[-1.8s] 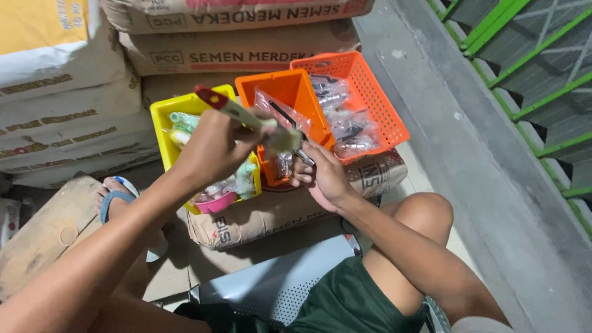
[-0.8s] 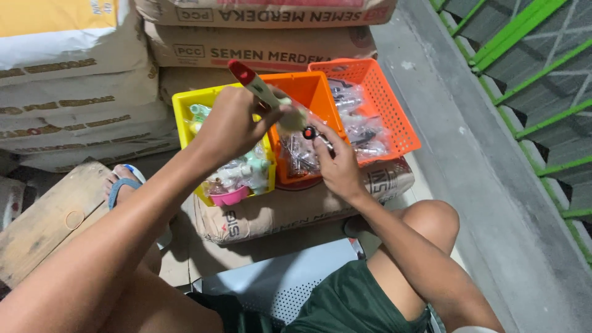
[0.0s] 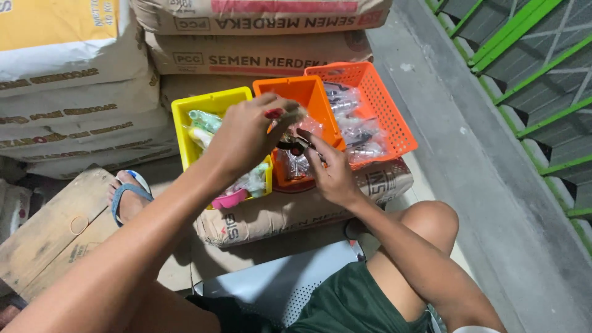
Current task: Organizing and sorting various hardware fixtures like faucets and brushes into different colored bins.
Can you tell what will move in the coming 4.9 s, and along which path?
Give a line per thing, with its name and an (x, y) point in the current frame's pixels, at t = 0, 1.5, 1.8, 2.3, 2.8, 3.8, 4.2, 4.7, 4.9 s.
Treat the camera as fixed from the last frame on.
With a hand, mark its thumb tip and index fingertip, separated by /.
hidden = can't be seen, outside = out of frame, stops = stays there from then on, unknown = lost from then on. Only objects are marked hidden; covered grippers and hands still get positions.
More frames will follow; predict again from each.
paintbrush with cream handle and red tip: (285, 118) (250, 102) (253, 95) (254, 111) (280, 116) (308, 131) (315, 128) (327, 118) (338, 125)
chrome faucet with black lever: (298, 146) (300, 140) (304, 138) (303, 143) (318, 134) (299, 152) (293, 158) (297, 164) (301, 153)
left hand: (293, 121)/(301, 107) (262, 121)/(265, 113) (276, 110)/(278, 98) (264, 124)/(267, 114) (304, 135)/(308, 126) (318, 138)/(301, 159) (309, 125)/(296, 148) (296, 154)/(300, 151) (290, 147)/(294, 151)
right hand: (306, 151)/(298, 135) (310, 144)/(317, 137) (312, 141)/(319, 135) (316, 143)/(321, 139) (324, 130)/(327, 129) (329, 135)/(315, 140) (317, 140)/(307, 132) (327, 134)/(324, 124) (335, 132)/(331, 124)

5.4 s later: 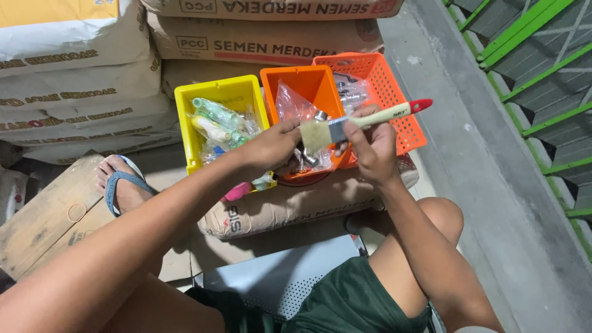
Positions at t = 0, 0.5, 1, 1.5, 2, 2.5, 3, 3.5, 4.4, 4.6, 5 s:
paintbrush with cream handle and red tip: (363, 122) (370, 119) (349, 136) (351, 145) (349, 140) (342, 143) (356, 138) (358, 131) (361, 128) (353, 142) (358, 137)
chrome faucet with black lever: (305, 148) (297, 129) (291, 132) (280, 130) (283, 127) (281, 128) (283, 128) (286, 123) (289, 109) (283, 111) (283, 99)
left hand: (301, 129)/(310, 138) (289, 113)/(291, 116) (280, 114)/(280, 116) (276, 106)/(281, 125) (303, 101)/(287, 130) (308, 93)/(307, 112) (300, 96)/(319, 111) (300, 86)/(316, 100) (295, 100)/(298, 85) (289, 97)/(292, 87) (279, 84)/(290, 78)
right hand: (350, 121)/(351, 118) (357, 119)/(349, 112) (336, 131)/(335, 117) (335, 140)/(327, 125) (338, 137)/(325, 118) (336, 144)/(324, 125) (343, 136)/(332, 118) (350, 122)/(337, 105) (351, 122)/(342, 104) (342, 134)/(329, 114) (356, 132)/(352, 108)

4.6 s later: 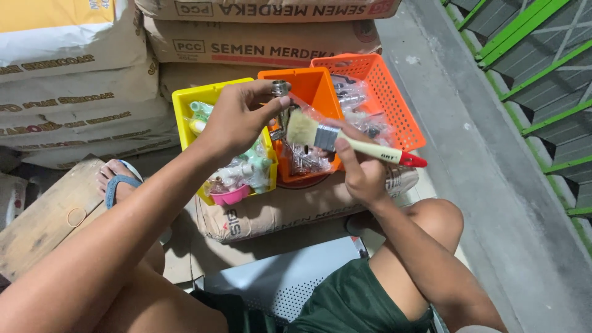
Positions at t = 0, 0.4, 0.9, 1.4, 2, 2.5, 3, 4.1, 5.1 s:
paintbrush with cream handle and red tip: (353, 144) (358, 139) (345, 159) (345, 164) (349, 146) (353, 151) (374, 122) (374, 161) (358, 199)
chrome faucet with black lever: (282, 113) (282, 101) (275, 111) (272, 109) (279, 128) (279, 145) (283, 134) (268, 153) (289, 161)
left hand: (288, 100)/(291, 88) (278, 86)/(289, 80) (270, 91)/(278, 90) (270, 90)/(274, 88) (279, 97)/(286, 117) (289, 97)/(289, 124) (294, 131)/(286, 137) (249, 131)/(270, 129) (285, 162)/(292, 157)
right hand: (342, 136)/(329, 115) (356, 134)/(351, 109) (328, 160)/(319, 142) (324, 162)/(307, 148) (336, 138)/(330, 114) (337, 143)/(324, 124) (360, 115)/(348, 104) (380, 153)/(357, 153) (349, 191)/(349, 171)

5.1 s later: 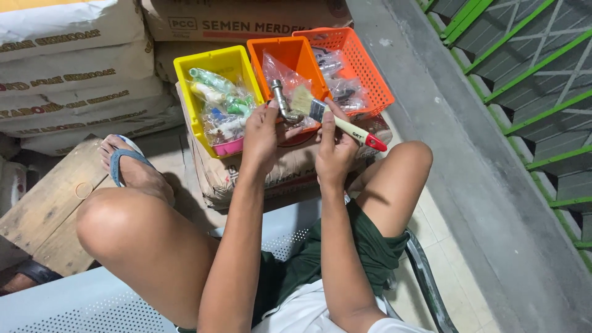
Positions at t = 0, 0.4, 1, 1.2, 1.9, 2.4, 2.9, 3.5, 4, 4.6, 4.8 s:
paintbrush with cream handle and red tip: (337, 121) (335, 121) (340, 112) (352, 78) (342, 74) (344, 69) (322, 79) (327, 85) (329, 80) (324, 95) (325, 86)
chrome faucet with black lever: (281, 103) (276, 98) (269, 104) (277, 92) (292, 72) (289, 69) (263, 76) (275, 87) stops
left hand: (278, 101)/(284, 102) (271, 104)/(275, 103) (257, 105)/(267, 108) (269, 97)/(273, 96) (284, 75)/(286, 85) (280, 72)/(285, 80) (257, 74)/(264, 82) (270, 88)/(273, 96) (272, 83)/(275, 92) (266, 82)/(268, 91) (268, 82)/(269, 92)
right hand: (329, 113)/(329, 101) (330, 114)/(327, 101) (338, 104)/(328, 93) (352, 69)/(330, 63) (335, 73)/(321, 69) (334, 69)/(325, 58) (309, 82)/(302, 70) (315, 85)/(303, 75) (319, 81)/(307, 72) (312, 91)/(302, 83) (312, 91)/(301, 79)

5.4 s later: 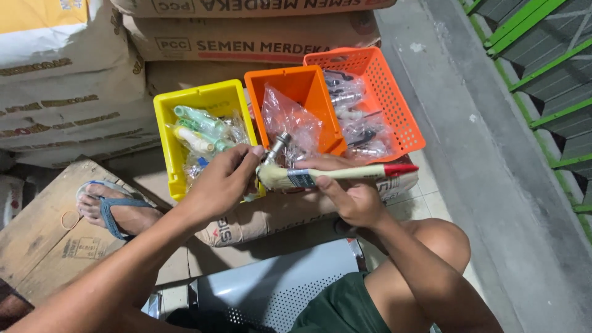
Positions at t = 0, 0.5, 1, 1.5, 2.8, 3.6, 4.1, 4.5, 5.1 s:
paintbrush with cream handle and red tip: (333, 175) (339, 169) (324, 174) (366, 140) (387, 277) (334, 214) (308, 184) (338, 226) (288, 225)
chrome faucet with black lever: (271, 157) (265, 161) (272, 156) (276, 156) (259, 140) (254, 139) (239, 167) (243, 179) (225, 194)
left hand: (257, 147)/(260, 174) (248, 135)/(246, 173) (255, 142)/(255, 160) (269, 147)/(267, 159) (273, 146)/(270, 146) (260, 131)/(267, 149) (236, 128)/(260, 140) (223, 156)/(257, 165) (219, 178)/(229, 185)
right hand: (320, 168)/(303, 152) (315, 173)/(306, 158) (311, 174)/(301, 160) (361, 134)/(347, 117) (360, 294)/(386, 288) unknown

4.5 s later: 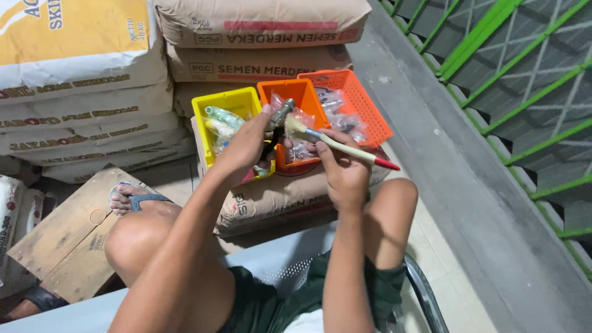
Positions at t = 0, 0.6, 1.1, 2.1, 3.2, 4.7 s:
paintbrush with cream handle and red tip: (337, 145) (304, 157) (295, 165) (291, 171) (275, 175) (242, 135)
chrome faucet with black lever: (277, 124) (256, 154) (243, 161) (244, 163) (256, 155) (282, 172)
left hand: (271, 100)/(282, 121) (254, 137)/(257, 150) (238, 153)/(240, 167) (242, 148)/(243, 165) (248, 142)/(261, 163) (252, 135)/(253, 126)
right hand: (317, 142)/(321, 130) (290, 157)/(295, 144) (281, 165)/(282, 151) (280, 171)/(279, 158) (274, 176)/(267, 167) (285, 167)/(279, 164)

